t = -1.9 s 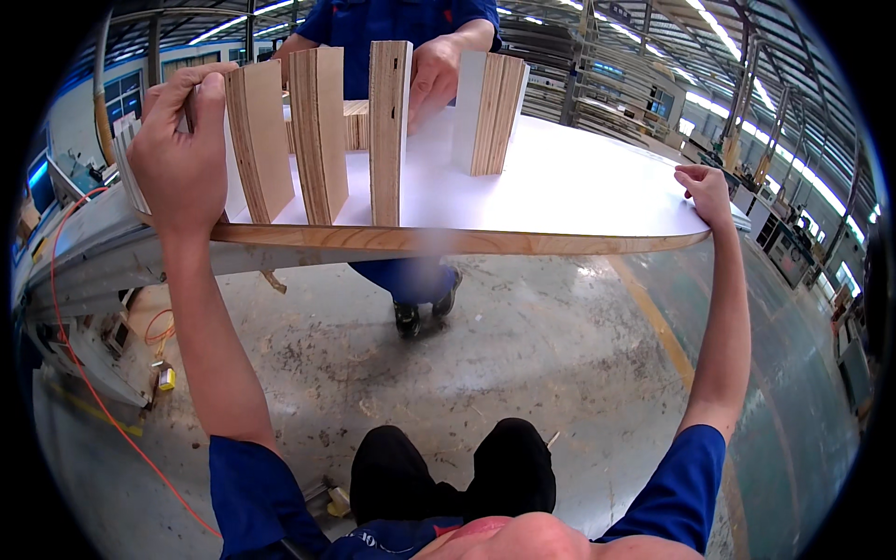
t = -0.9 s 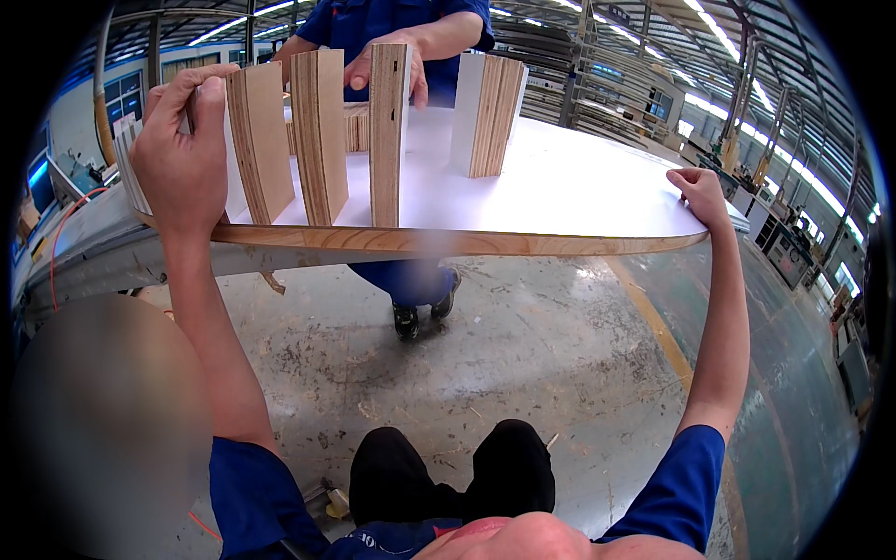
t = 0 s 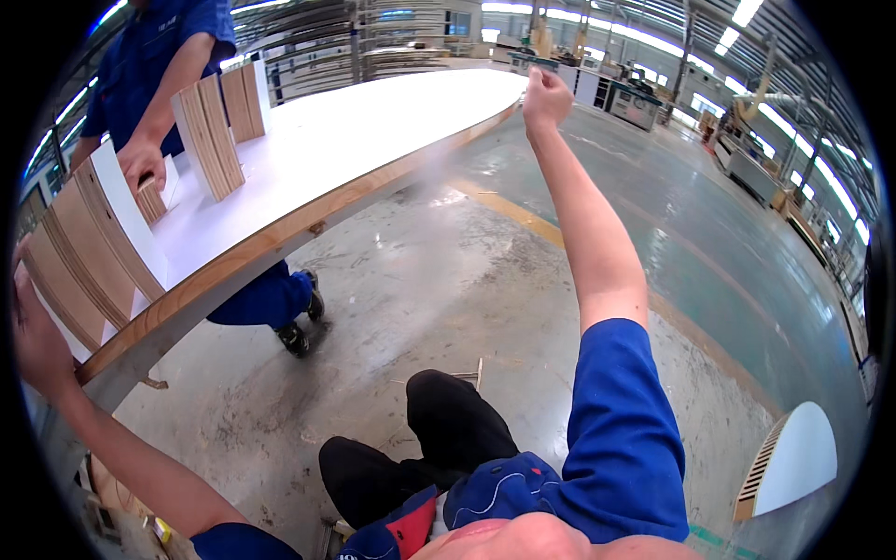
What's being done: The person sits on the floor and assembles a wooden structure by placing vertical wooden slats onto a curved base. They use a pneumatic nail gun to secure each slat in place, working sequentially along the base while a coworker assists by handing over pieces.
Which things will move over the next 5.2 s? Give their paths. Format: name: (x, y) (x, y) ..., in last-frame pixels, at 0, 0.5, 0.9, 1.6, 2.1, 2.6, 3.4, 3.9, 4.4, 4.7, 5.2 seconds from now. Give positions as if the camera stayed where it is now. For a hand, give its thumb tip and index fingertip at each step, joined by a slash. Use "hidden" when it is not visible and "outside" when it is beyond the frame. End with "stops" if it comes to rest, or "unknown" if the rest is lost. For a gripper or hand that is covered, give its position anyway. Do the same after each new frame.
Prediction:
plywood slat with white face: (209, 137) (209, 137) (209, 137) (209, 137) (209, 137) (205, 131) (187, 125) (180, 169) (191, 161) (186, 164) (185, 166)
right hand: (534, 70)/(534, 73) (614, 85)/(623, 82) (487, 94)/(495, 81) (516, 64)/(516, 48) (319, 65)/(314, 43) (206, 103)/(199, 76) (189, 113)/(203, 51) (196, 218)/(189, 146) (218, 246)/(217, 204) (210, 253)/(221, 220) (211, 249)/(224, 216)

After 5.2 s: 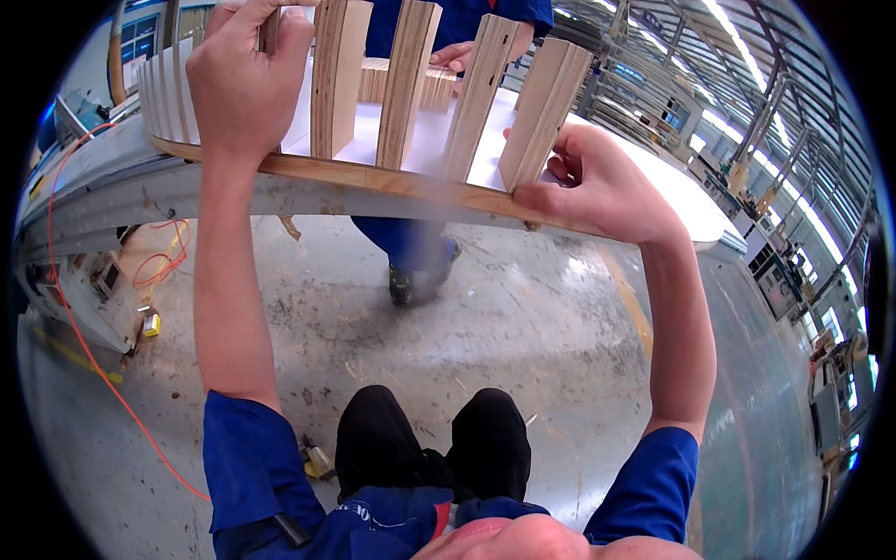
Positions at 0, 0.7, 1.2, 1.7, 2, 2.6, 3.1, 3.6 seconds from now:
right hand: (518, 194)/(516, 171) (518, 196)/(519, 172) (521, 200)/(520, 169) (519, 199)/(517, 173) (527, 200)/(523, 178) (519, 199)/(513, 173) (517, 199)/(519, 170) (628, 76)/(624, 29)

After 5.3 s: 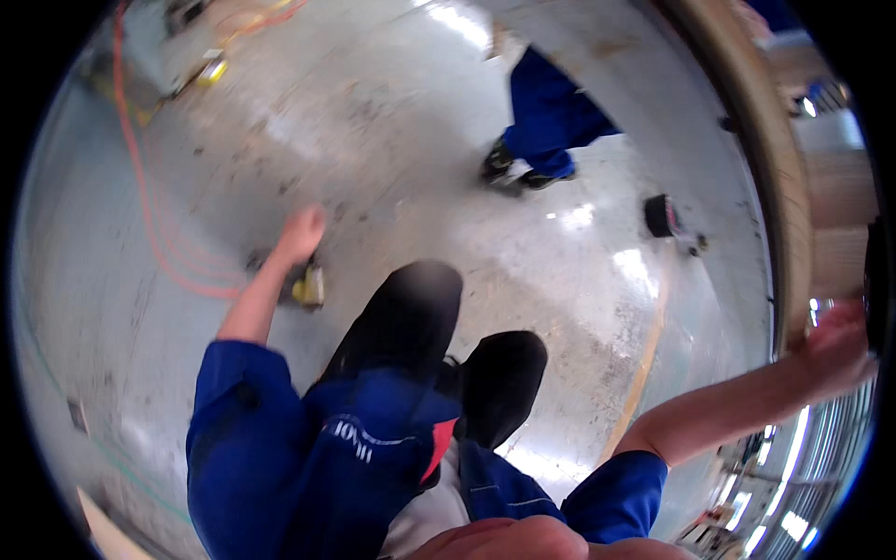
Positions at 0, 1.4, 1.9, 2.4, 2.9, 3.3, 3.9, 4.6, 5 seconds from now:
plywood slat with white face: hidden (834, 258) (842, 270) (853, 252) (853, 248) (847, 254) (859, 260) (848, 260) (837, 246)
yellow pneumatic nail gun: (301, 284) (513, 246) (632, 328) (687, 346) (724, 368) (727, 371) (725, 368) (752, 405) (742, 398)
left hand: (320, 223)/(318, 216) (472, 248)/(469, 238) (540, 275)/(571, 265) (597, 251)/(625, 263) (628, 266)/(647, 283) (626, 257)/(663, 281) (631, 267)/(653, 281) (655, 266)/(698, 301) (648, 269)/(685, 291)

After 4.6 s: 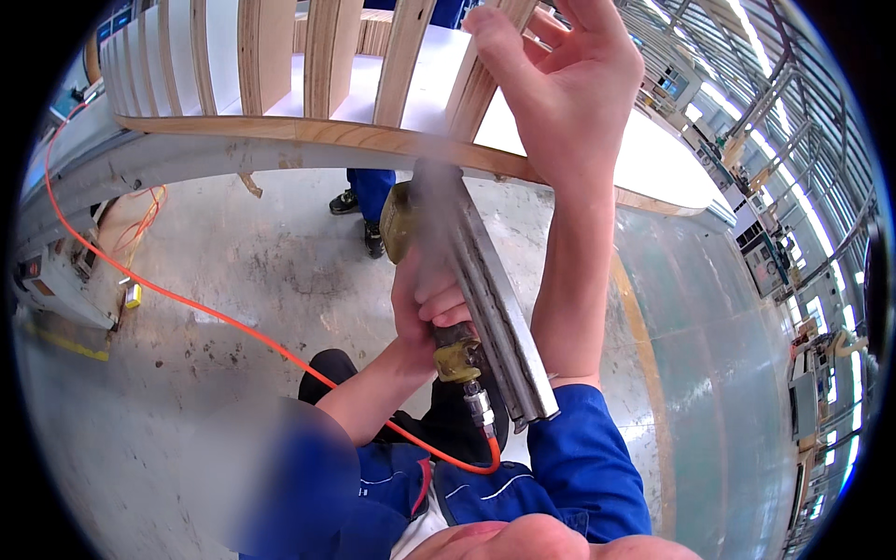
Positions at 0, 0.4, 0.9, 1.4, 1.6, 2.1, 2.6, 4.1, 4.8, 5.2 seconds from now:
plywood slat with white face: (484, 73) (463, 82) (492, 66) (483, 64) (486, 66) (487, 61) (482, 59) (483, 57) (490, 47) (498, 57)
yellow pneumatic nail gun: (448, 280) (458, 280) (483, 262) (459, 283) (460, 285) (462, 289) (464, 297) (470, 295) (289, 314) (322, 414)
left hand: (413, 243)/(458, 236) (415, 248)/(444, 238) (431, 249)/(452, 245) (417, 257)/(447, 248) (414, 260)/(446, 251) (417, 269)/(452, 256) (419, 270)/(449, 268) (420, 280)/(445, 283) (296, 328)/(287, 314) (331, 426)/(318, 419)
right hand: (480, 11)/outside (488, 15)/outside (513, 11)/outside (480, 16)/outside (481, 18)/outside (481, 17)/outside (479, 15)/outside (475, 20)/outside (455, 145)/(473, 113) (463, 153)/(483, 111)

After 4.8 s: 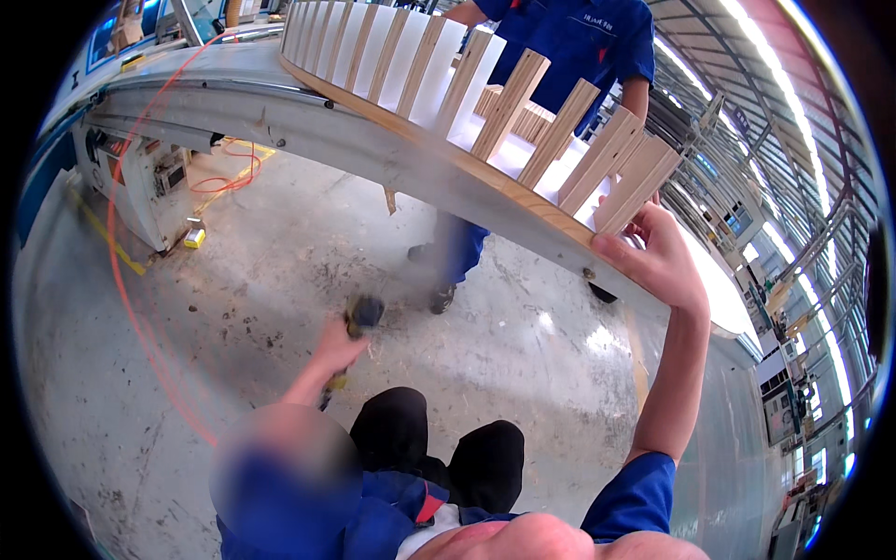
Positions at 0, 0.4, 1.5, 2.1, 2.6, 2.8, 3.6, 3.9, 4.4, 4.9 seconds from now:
plywood slat with white face: hidden hidden (628, 199) (628, 199) (702, 214) (681, 237) (690, 233) (680, 228) (653, 202) (676, 218)
yellow pneumatic nail gun: (358, 325) (330, 428) (342, 433) stops
left hand: (365, 338)/(359, 323) (337, 441)/(326, 430) (502, 186)/(509, 156) (498, 186)/(512, 173) (499, 182)/(517, 172) (503, 183)/(520, 172) (734, 221)/(717, 198) (713, 198)/(710, 188) (722, 161)/(701, 144) (730, 163)/(683, 149)
right hand: (594, 241)/(601, 221) (595, 248)/(606, 222) (698, 174)/(696, 170) (634, 197)/(609, 169) (699, 215)/(695, 181) (674, 241)/(668, 203) (631, 241)/(645, 212) (646, 248)/(642, 214) (625, 233)/(624, 199) (643, 247)/(643, 218)

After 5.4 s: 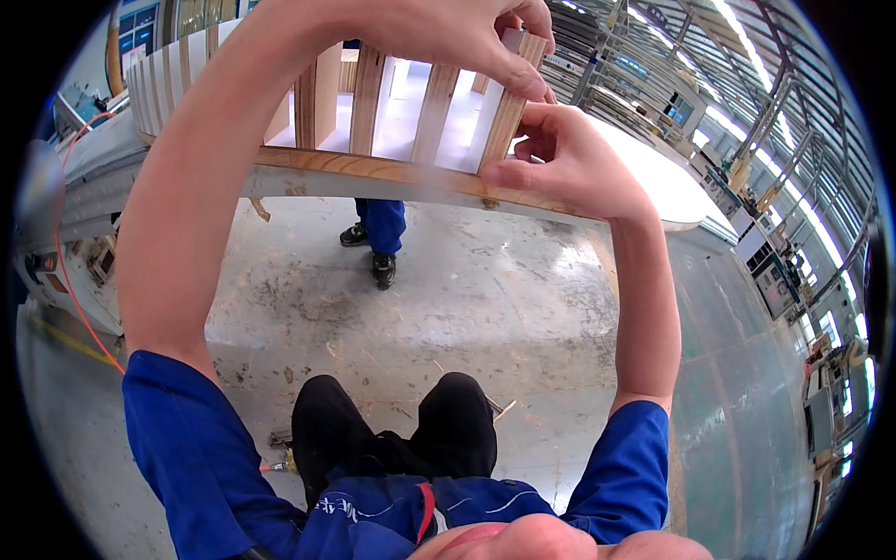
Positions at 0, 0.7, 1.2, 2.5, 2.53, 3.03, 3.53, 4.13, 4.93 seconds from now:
plywood slat with white face: (510, 105) (497, 95) (503, 102) (506, 101) (507, 102) (508, 105) (503, 105) (512, 105) (539, 106)
yellow pneumatic nail gun: (283, 451) (283, 451) (283, 451) (283, 451) (283, 451) (283, 451) (283, 451) (283, 451) (321, 451)
left hand: (551, 81)/(525, 51) (537, 103)/(523, 63) (512, 92)/(505, 70) (509, 100)/(493, 64) (508, 106)/(492, 66) (525, 103)/(505, 55) (520, 97)/(507, 57) (398, 92)/(408, 17) (309, 454)/(294, 440)
right hand: (483, 177)/(491, 149) (484, 181)/(492, 157) (489, 177)/(496, 157) (490, 179)/(495, 158) (491, 179)/(496, 159) (494, 168)/(496, 125) (519, 55)/(518, 22) (520, 59)/(527, 36) (570, 42)/(600, 14)

